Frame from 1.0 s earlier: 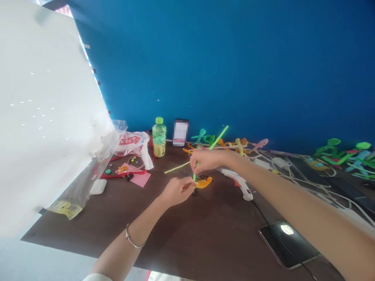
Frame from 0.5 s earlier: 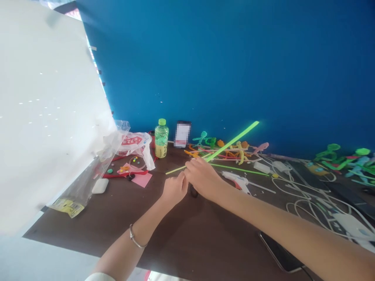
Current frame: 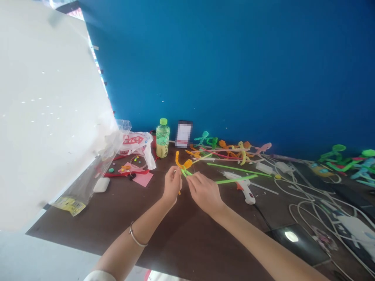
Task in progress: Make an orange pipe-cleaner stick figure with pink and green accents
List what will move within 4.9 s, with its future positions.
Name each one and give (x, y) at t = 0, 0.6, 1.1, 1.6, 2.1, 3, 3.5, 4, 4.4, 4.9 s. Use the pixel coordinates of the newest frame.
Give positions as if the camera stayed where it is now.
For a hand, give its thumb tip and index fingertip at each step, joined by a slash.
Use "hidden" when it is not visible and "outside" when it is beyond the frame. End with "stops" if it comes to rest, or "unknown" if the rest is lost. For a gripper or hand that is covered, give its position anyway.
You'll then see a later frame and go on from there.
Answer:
orange pipe-cleaner figure: (185, 165) (185, 166) (191, 173) (194, 175) (196, 174) (197, 171) (197, 172) (195, 171) (194, 171) (203, 184)
green pipe cleaner: (227, 181) (194, 176) (199, 183) (199, 185) (203, 186) (204, 182) (206, 181) (203, 181) (202, 183) (203, 199)
left hand: (181, 168)/(180, 174) (182, 168)/(178, 179) (188, 172)/(181, 181) (190, 173)/(183, 181) (191, 176)/(182, 182) (192, 178)/(190, 182) (190, 180)/(189, 185) (192, 176)/(190, 181) (191, 174)/(187, 180) (197, 185)/(192, 190)
right hand: (191, 179)/(189, 183) (186, 175)/(184, 174) (189, 178)/(188, 180) (191, 180)/(191, 182) (193, 180)/(191, 180) (195, 177)/(194, 181) (195, 177)/(193, 180) (196, 178)/(195, 180) (195, 179)/(194, 180) (202, 187)/(204, 189)

